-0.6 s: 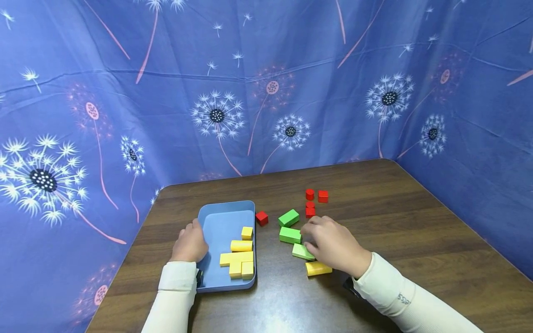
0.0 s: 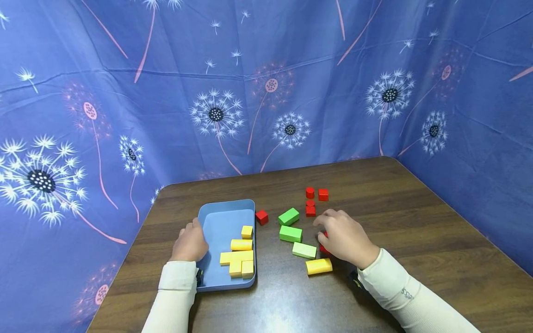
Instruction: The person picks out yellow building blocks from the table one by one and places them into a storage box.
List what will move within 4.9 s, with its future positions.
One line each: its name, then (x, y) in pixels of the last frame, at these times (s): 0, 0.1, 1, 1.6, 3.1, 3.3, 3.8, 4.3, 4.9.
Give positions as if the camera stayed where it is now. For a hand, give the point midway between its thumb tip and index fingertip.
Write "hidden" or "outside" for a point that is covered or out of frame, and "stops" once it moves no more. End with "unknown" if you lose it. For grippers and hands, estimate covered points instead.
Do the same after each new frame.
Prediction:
yellow rectangular block: hidden hidden (335, 228) (335, 228) (291, 218) (280, 220) (259, 225) (243, 233) (222, 256)
right hand: (324, 232) (326, 231) (342, 231) (342, 231) (298, 219) (288, 221) (268, 227) (252, 235) (230, 260)

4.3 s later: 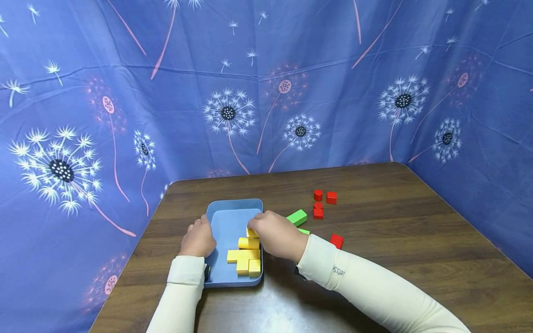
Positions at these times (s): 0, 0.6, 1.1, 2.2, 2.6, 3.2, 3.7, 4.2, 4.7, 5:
yellow rectangular block: (252, 232) (231, 253) (219, 268) (220, 274) stops
right hand: (261, 234) (239, 258) (227, 272) (227, 277) (229, 278) (231, 277) (242, 277) (248, 275) (255, 274) (265, 273)

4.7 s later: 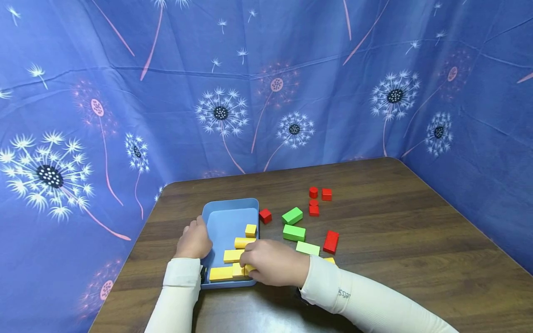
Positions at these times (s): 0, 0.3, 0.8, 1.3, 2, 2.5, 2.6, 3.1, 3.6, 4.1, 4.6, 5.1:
yellow cylinder block: (329, 261) (329, 261) (329, 261) (329, 261) (329, 261) (323, 267) (323, 267) (313, 262) (286, 253) (257, 248) (234, 247) (220, 245)
right hand: (251, 273) (261, 272) (277, 270) (293, 267) (313, 270) (330, 276) (331, 274) (323, 268) (292, 257) (263, 249) (239, 247) (225, 247)

